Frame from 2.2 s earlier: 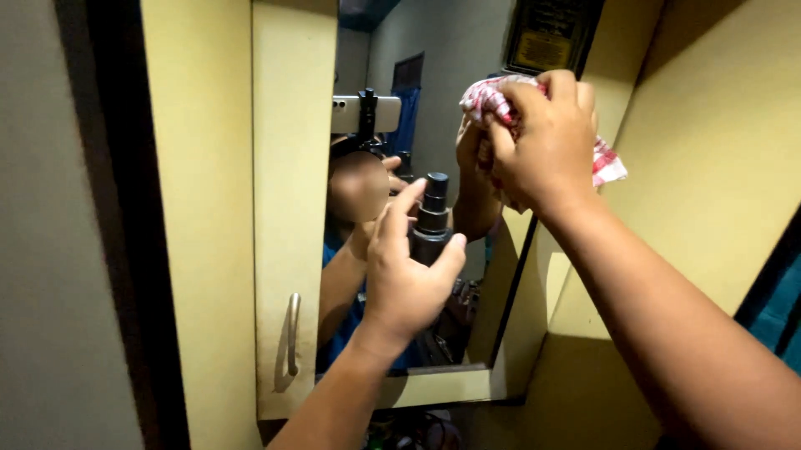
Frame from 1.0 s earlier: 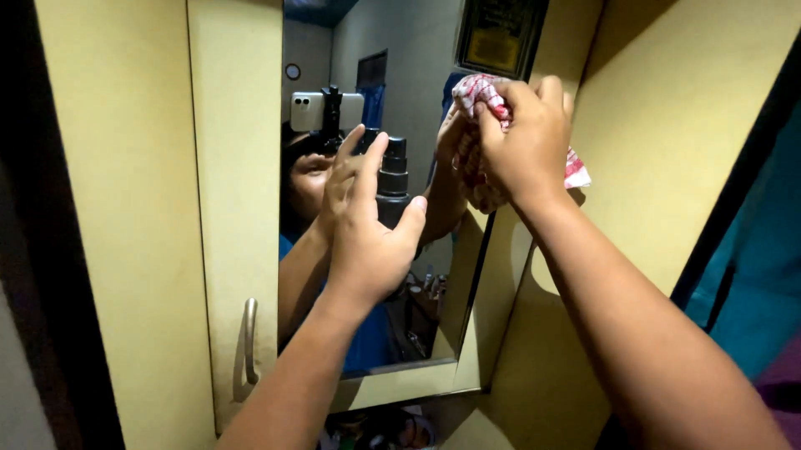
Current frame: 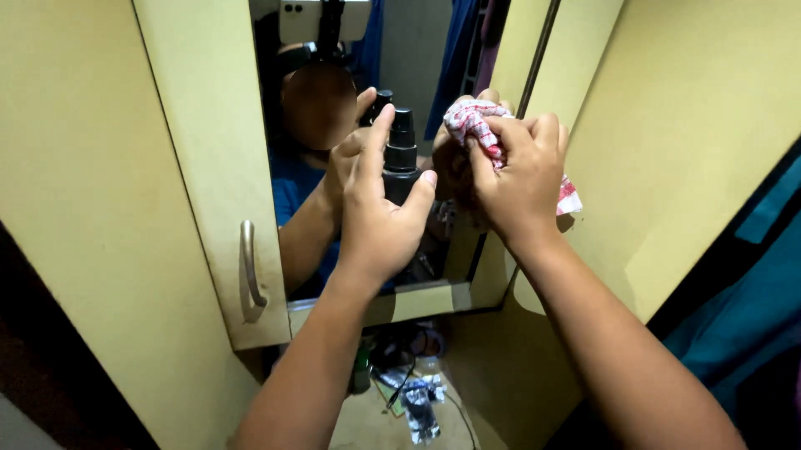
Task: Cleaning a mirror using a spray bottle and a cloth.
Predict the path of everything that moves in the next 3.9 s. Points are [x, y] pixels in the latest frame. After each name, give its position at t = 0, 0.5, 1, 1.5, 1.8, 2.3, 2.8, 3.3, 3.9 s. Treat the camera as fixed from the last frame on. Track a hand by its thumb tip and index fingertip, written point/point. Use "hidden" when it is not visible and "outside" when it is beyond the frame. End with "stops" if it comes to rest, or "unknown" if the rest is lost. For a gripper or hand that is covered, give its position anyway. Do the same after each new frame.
black spray bottle: [399, 185] [402, 201] [378, 195] [349, 190] [340, 192] [336, 195] [326, 191] [326, 189] [319, 181]
red and white checkered cloth: [503, 153] [489, 177] [528, 64] [476, 1] [469, 19] [476, 18] outside outside outside
left hand: [428, 178]/[388, 107] [431, 196]/[390, 123] [409, 182]/[360, 113] [381, 172]/[323, 107] [370, 173]/[312, 111] [367, 177]/[310, 116] [358, 174]/[293, 110] [356, 172]/[295, 107] [350, 165]/[287, 93]
right hand: [473, 142]/[486, 125] [462, 166]/[472, 147] [504, 30]/[520, 12] outside [436, 3]/outside outside outside outside outside

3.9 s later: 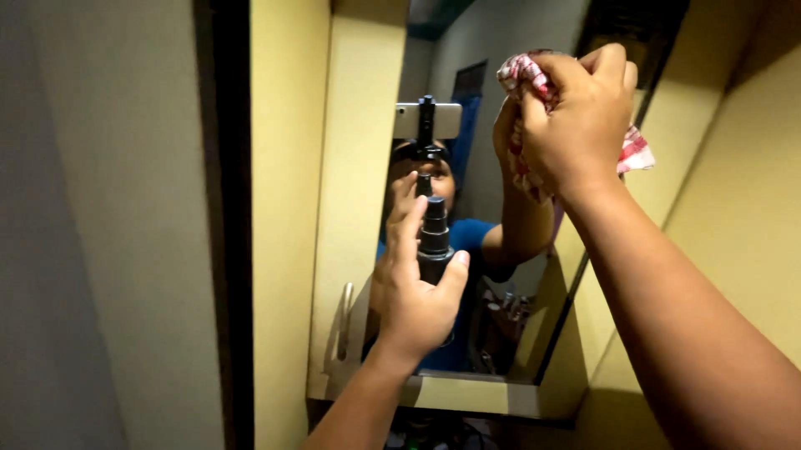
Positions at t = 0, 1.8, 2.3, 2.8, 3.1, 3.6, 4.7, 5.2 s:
black spray bottle: [433, 266] outside outside outside [387, 435] [429, 327] outside outside
red and white checkered cloth: [563, 115] hidden hidden [488, 424] [505, 428] [535, 311] outside outside
left hand: [460, 255]/[421, 195] outside/[362, 397] outside/[347, 402] outside/[356, 394] [421, 431]/[373, 356] [469, 321]/[435, 220] outside outside

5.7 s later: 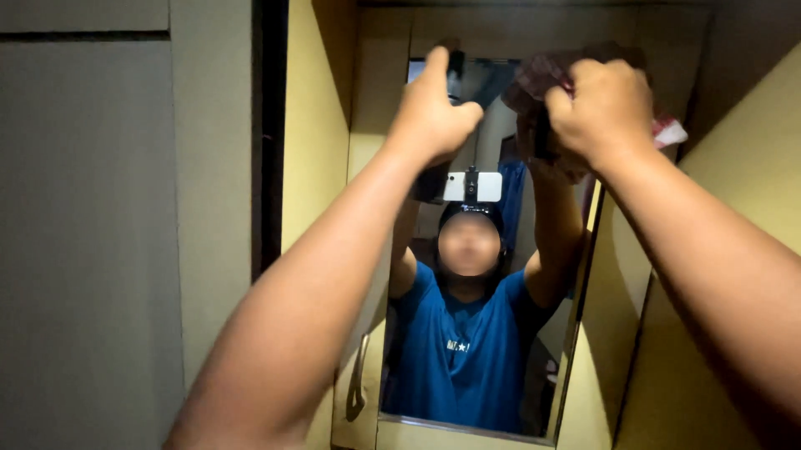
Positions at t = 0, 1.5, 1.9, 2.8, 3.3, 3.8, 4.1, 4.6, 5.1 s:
black spray bottle: [442, 131] [348, 155] [353, 150] [354, 152] [377, 148] [402, 146] [409, 144] [388, 161] [361, 145]
red and white checkered cloth: [591, 106] [490, 106] [458, 91] [475, 104] [524, 105] [560, 137] [546, 167] [555, 114] [525, 92]
left hand: [472, 105]/[446, 51] [370, 126]/[349, 56] [376, 122]/[345, 48] [378, 125]/[354, 52] [401, 120]/[378, 68] [426, 119]/[408, 79] [433, 118]/[416, 81] [410, 134]/[389, 66] [385, 112]/[368, 64]
right hand: [555, 89]/[575, 88] [430, 120]/[450, 113] [414, 94]/[424, 99] [419, 115]/[421, 109] [458, 116]/[479, 109] [493, 137]/[513, 121] [480, 160]/[486, 143] [501, 125]/[522, 117] [467, 97]/[485, 95]

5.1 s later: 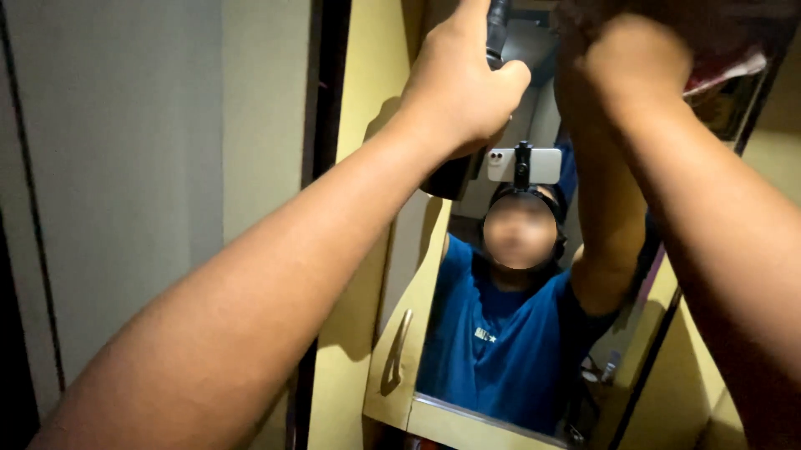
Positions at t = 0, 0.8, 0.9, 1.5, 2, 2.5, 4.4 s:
black spray bottle: [473, 100] [467, 105] [472, 104] [500, 97] [505, 105] [489, 114] hidden
red and white checkered cloth: [663, 50] [609, 77] [615, 81] [685, 85] [713, 100] [690, 106] [672, 131]
left hand: [512, 61]/outside [518, 64]/[503, 45] [523, 63]/[508, 48] [554, 54]/[533, 53] [552, 65]/[531, 75] [532, 69]/[516, 80] unknown
right hand: [585, 52]/[608, 50] [517, 97]/[515, 78] [517, 109]/[527, 85] [594, 86]/[611, 76] [624, 106]/[642, 83] [598, 107]/[606, 88] [579, 137]/[577, 117]

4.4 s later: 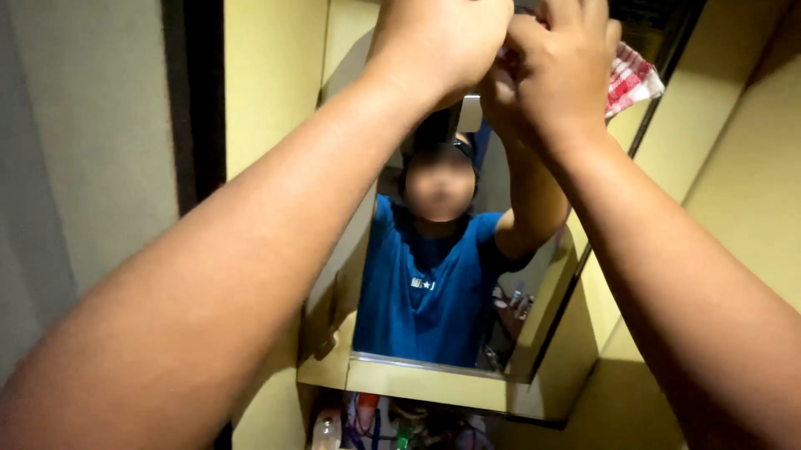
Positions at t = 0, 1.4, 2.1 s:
black spray bottle: hidden [449, 71] [402, 87]
red and white checkered cloth: [595, 69] [649, 63] [568, 67]
right hand: [508, 76]/[506, 53] [559, 47]/[567, 32] [481, 58]/[483, 47]

